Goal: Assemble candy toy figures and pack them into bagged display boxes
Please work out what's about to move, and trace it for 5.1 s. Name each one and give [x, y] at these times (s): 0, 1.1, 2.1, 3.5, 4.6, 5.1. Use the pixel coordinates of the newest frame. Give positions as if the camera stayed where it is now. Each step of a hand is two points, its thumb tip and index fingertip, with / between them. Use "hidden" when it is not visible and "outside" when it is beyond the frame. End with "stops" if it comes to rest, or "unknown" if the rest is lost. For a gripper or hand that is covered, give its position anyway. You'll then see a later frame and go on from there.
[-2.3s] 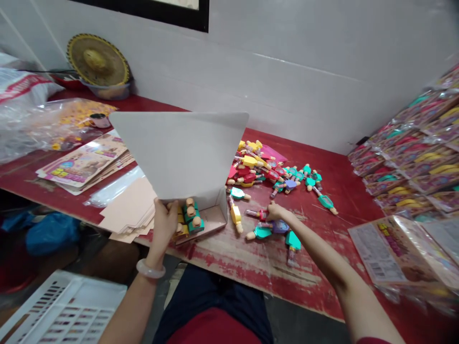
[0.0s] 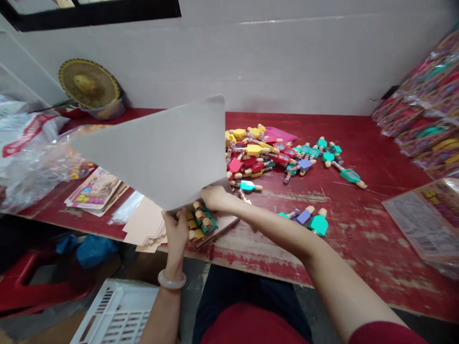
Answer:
printed candy display box: [183, 180] [185, 183] [184, 177] [185, 177] hidden [150, 200]
red candy toy figure: [208, 201] [214, 203] hidden [212, 201] hidden [190, 217]
red candy toy figure: [235, 166] [251, 173] [215, 200] [218, 208] hidden [195, 222]
purple candy toy figure: [304, 217] [304, 217] [304, 217] [232, 216] hidden [202, 230]
red candy toy figure: hidden hidden hidden hidden [235, 189] [229, 199]
right hand: [209, 205]/[205, 203] [258, 175]/[255, 174] [213, 204]/[213, 199] [232, 207]/[238, 210] [232, 180]/[234, 173] [237, 190]/[242, 200]

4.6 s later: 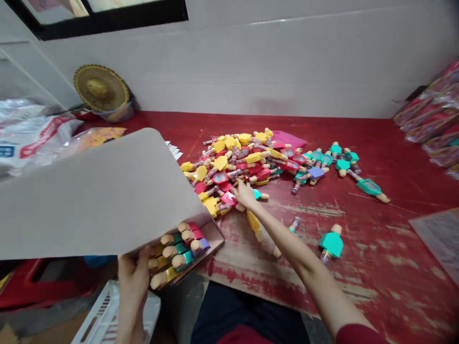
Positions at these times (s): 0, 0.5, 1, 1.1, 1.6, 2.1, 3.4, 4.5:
red candy toy figure: [238, 199] [229, 215] [202, 223] [201, 226] [204, 222] [206, 222] hidden [205, 219]
red candy toy figure: [228, 199] [228, 199] [228, 199] [228, 199] [228, 199] [241, 212] [206, 228] [210, 229]
right hand: [234, 189]/[237, 181] [238, 206]/[243, 216] [200, 223]/[206, 226] [200, 228]/[204, 231] [204, 218]/[207, 215] [247, 214]/[244, 211] [202, 227]/[207, 219] [227, 189]/[225, 180]

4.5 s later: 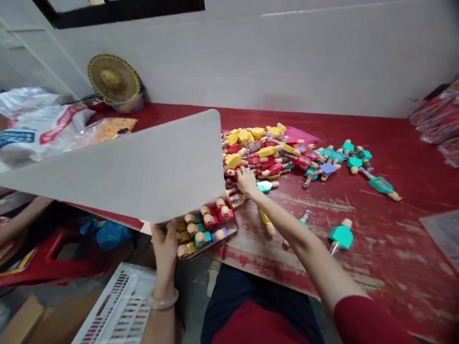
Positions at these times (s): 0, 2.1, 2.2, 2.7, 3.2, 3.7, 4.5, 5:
printed candy display box: [171, 189] [246, 262] [238, 251] [225, 209] [226, 207] [223, 210] [278, 227] [277, 217]
left hand: [173, 218]/[166, 219] [196, 288]/[187, 246] [203, 284]/[194, 253] [199, 231]/[197, 234] [204, 232]/[203, 233] [202, 234]/[203, 227] [272, 258]/[273, 243] [146, 196]/[142, 197]

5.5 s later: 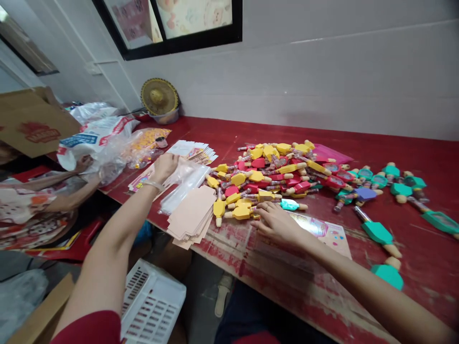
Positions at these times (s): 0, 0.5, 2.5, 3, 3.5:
printed candy display box: [308, 244] [306, 237] [306, 237] [317, 267] [335, 314]
clear plastic bag: [183, 180] [228, 191] [292, 261] [303, 275] [319, 296]
left hand: [178, 156]/[176, 161] [229, 157]/[214, 170] unknown
right hand: [252, 221]/[252, 214] [246, 203]/[243, 195] [347, 223]/[348, 238] unknown

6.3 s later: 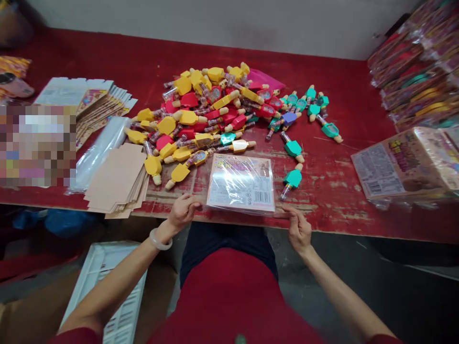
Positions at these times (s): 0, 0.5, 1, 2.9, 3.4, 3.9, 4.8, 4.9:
printed candy display box: [242, 183] [241, 188] [265, 184] hidden hidden hidden outside outside
clear plastic bag: [242, 189] [239, 191] [256, 182] hidden hidden hidden outside outside
printed candy display box: [43, 134] [43, 134] hidden [19, 129] outside outside outside [383, 22]
left hand: [197, 205]/[201, 210] [203, 192]/[203, 192] [229, 188]/[229, 178] [45, 170]/[46, 169] unknown
right hand: [290, 213]/[282, 208] [269, 207]/[271, 211] [289, 196]/[294, 192] unknown

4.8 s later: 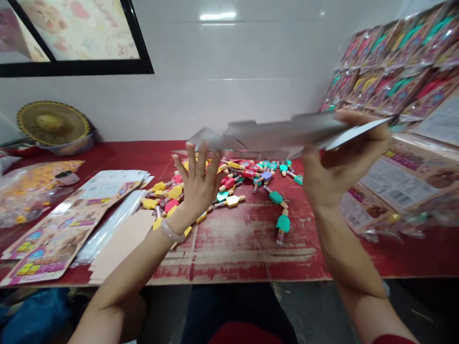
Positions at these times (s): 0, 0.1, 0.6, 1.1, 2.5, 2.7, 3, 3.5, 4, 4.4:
printed candy display box: [287, 137] [270, 145] [251, 204] [255, 210] [258, 214] [221, 192] [240, 178] [233, 169] [229, 167] [229, 167]
tan cardboard insert: [122, 246] [122, 246] [122, 246] [122, 246] [122, 246] [122, 246] [122, 246] [122, 246] [192, 226] [212, 242]
left hand: [223, 175]/[220, 158] [224, 179]/[225, 169] [243, 201]/[245, 197] [215, 226]/[204, 186] [202, 202]/[217, 187] [249, 236]/[254, 219] [242, 244]/[242, 234] [174, 230]/[173, 225] [175, 251]/[176, 242] [207, 238]/[193, 231]
right hand: [290, 156]/[313, 120] [291, 169]/[315, 134] [300, 212]/[290, 182] [283, 206]/[292, 189] [290, 220]/[294, 208] [274, 234]/[273, 225] [280, 230]/[281, 220] [234, 240]/[233, 226] [209, 239]/[207, 231] [228, 230]/[228, 233]

